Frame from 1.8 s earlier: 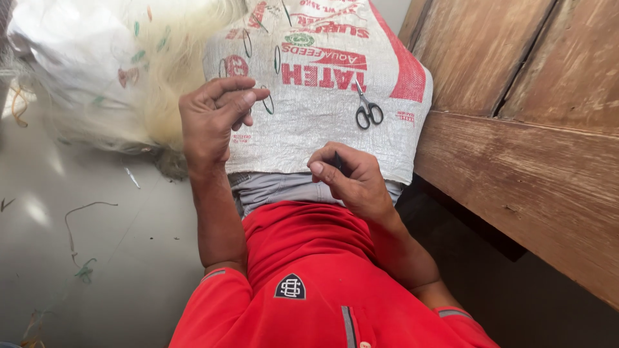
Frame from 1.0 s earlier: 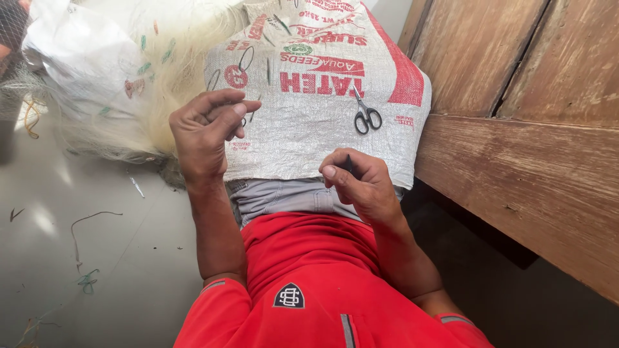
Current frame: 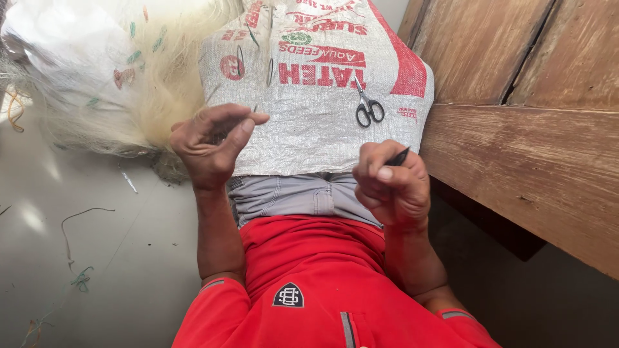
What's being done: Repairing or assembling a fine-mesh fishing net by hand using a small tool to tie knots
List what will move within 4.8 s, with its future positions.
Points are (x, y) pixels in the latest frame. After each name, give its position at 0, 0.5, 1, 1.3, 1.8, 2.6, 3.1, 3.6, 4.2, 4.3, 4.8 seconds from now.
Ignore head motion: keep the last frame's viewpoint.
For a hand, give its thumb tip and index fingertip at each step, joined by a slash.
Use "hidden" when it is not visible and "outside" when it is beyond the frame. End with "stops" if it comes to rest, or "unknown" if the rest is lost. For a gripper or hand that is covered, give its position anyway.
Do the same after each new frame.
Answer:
black netting needle: (397, 159) (314, 122) (334, 117) (336, 123) (332, 126) (333, 128) hidden hidden (321, 102) (311, 103) (311, 108)
fine-mesh fishing net with dark rings: (250, 111) (253, 117) (271, 89) (259, 72) (263, 93) (261, 103) (260, 108) (265, 105) (263, 115) (264, 114) (270, 120)
left hand: (250, 121)/(246, 113) (236, 112)/(217, 112) (250, 89)/(237, 94) (264, 86)/(243, 99) (260, 103)/(239, 92) (249, 105)/(229, 100) (249, 107)/(231, 108) (254, 106)/(238, 105) (252, 117)/(237, 115) (254, 118)/(239, 115) (261, 128)/(247, 121)
right hand: (381, 171)/(376, 171) (299, 119)/(282, 125) (319, 104)/(319, 103) (324, 110)/(325, 110) (321, 116)/(320, 105) (319, 116)/(314, 104) (384, 110)/(384, 91) (384, 132)/(380, 113) (329, 96)/(319, 99) (324, 96)/(314, 99) (316, 103)/(311, 107)

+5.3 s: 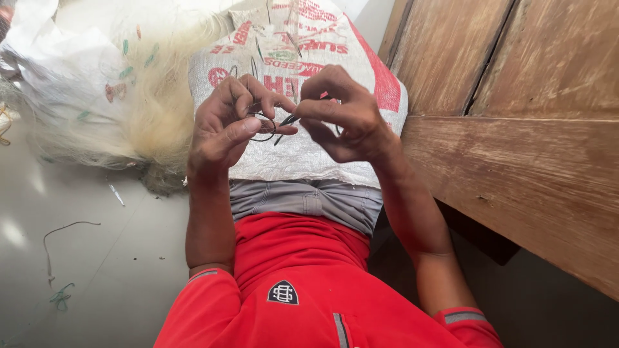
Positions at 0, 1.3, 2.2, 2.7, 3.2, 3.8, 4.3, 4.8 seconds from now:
black netting needle: (293, 118) hidden (291, 109) (344, 129) (354, 110) (368, 83) (385, 119) (399, 111)
fine-mesh fishing net with dark rings: (261, 119) (259, 104) (241, 102) (254, 106) (256, 107) (254, 107) (250, 108) (245, 114)
left hand: (254, 123)/(240, 115) (258, 108)/(238, 94) (221, 93)/(211, 87) (241, 97)/(228, 100) (246, 98)/(232, 103) (251, 103)/(234, 99) (233, 99)/(223, 94) (227, 105)/(218, 98)
right hand: (304, 117)/(296, 117) (295, 66)/(295, 61) (296, 109)/(290, 105) (358, 133)/(338, 119) (349, 107)/(348, 91) (352, 100)/(340, 95) (373, 133)/(362, 128) (388, 122)/(377, 120)

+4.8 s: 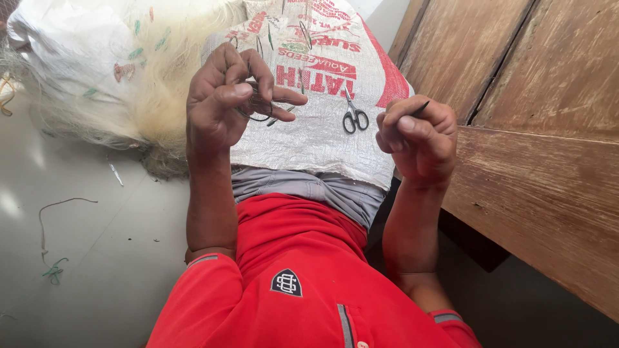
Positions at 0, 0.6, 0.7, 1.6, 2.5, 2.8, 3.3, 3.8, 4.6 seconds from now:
black netting needle: (416, 113) (425, 63) (424, 62) (384, 114) (312, 101) (312, 103) (293, 92) (293, 149) (309, 154)
fine-mesh fishing net with dark rings: (260, 102) (269, 107) (272, 109) (262, 93) (268, 95) (272, 96) (276, 91) (270, 88) (268, 89)
left hand: (243, 91)/(234, 83) (259, 104)/(244, 94) (260, 106)/(245, 95) (263, 77)/(246, 79) (265, 87)/(251, 85) (271, 87)/(257, 83) (277, 78)/(257, 73) (277, 86)/(252, 75) (266, 85)/(245, 76)
right hand: (402, 124)/(393, 120) (414, 74)/(409, 74) (412, 75)/(408, 75) (381, 120)/(381, 105) (320, 110)/(319, 98) (320, 111)/(324, 101) (293, 95)/(296, 77) (282, 168)/(290, 167) (317, 139)/(342, 100)

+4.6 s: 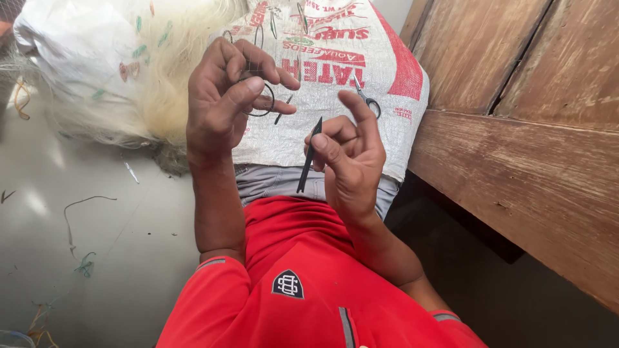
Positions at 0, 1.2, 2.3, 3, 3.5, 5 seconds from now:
black netting needle: (309, 156) (326, 128) (374, 128) (307, 163) (306, 177) (343, 170)
fine-mesh fishing net with dark rings: (260, 90) (258, 95) (251, 100) (255, 97) (257, 100) (224, 79)
left hand: (257, 86)/(234, 77) (259, 91)/(238, 88) (252, 94)/(230, 91) (255, 92)/(232, 89) (256, 95)/(234, 93) (248, 73)/(225, 70)
right hand: (317, 140)/(344, 95) (351, 120)/(347, 109) (389, 128)/(388, 117) (288, 164)/(279, 160) (287, 178)/(279, 178) (338, 164)/(328, 162)

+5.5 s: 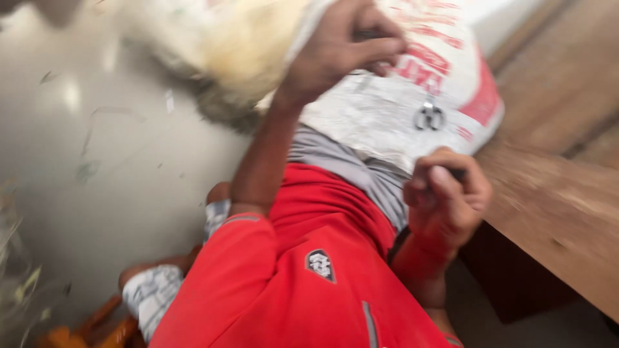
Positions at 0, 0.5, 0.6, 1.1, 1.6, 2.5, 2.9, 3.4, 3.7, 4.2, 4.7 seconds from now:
black netting needle: (453, 174) (538, 152) (547, 141) (577, 103) (495, 155) (420, 88) (407, 79) (418, 75) (515, 136) (402, 126) (421, 79)
fine-mesh fishing net with dark rings: (368, 43) (387, 58) (388, 57) (378, 59) (367, 50) (376, 50) (384, 56) (387, 57) (388, 54) (388, 57) (379, 55)
left hand: (395, 52)/(399, 44) (398, 77)/(369, 36) (403, 83)/(371, 39) (399, 80)/(372, 49) (386, 57)/(356, 27) (390, 66)/(364, 34) (393, 76)/(372, 43) (395, 83)/(382, 53) (399, 78)/(376, 47) (395, 78)/(373, 49) (389, 72)/(369, 39)
right hand: (438, 172)/(432, 161) (514, 149)/(505, 134) (520, 135)/(508, 122) (549, 94)/(540, 95) (466, 150)/(460, 139) (414, 98)/(419, 72) (408, 88)/(415, 69) (403, 73)/(412, 49) (517, 158)/(533, 145) (404, 118)/(436, 80) (418, 93)/(458, 44)

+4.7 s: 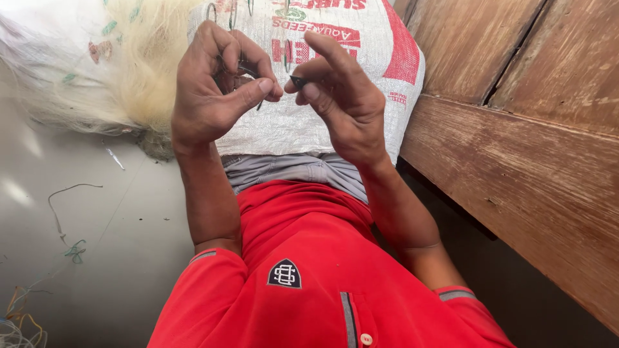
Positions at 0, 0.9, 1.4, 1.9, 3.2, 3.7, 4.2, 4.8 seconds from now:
black netting needle: (298, 83) (342, 100) (390, 118) (360, 157) (331, 119) (338, 114) (331, 102) (331, 102)
black-handled scissors: (360, 86) (360, 86) (360, 86) (360, 86) (360, 86) (360, 86) (358, 86) (347, 100)
left hand: (267, 86)/(226, 67) (276, 94)/(237, 77) (263, 89)/(218, 69) (259, 89)/(220, 68) (254, 74)/(223, 58) (259, 79)/(230, 58) (257, 80)/(228, 59) (262, 75)/(225, 60)
right hand: (303, 96)/(314, 38) (327, 105)/(335, 61) (402, 138)/(395, 123) (336, 164)/(333, 162) (324, 119)/(320, 100) (349, 112)/(353, 91) (357, 102)/(361, 90) (341, 126)/(349, 95)

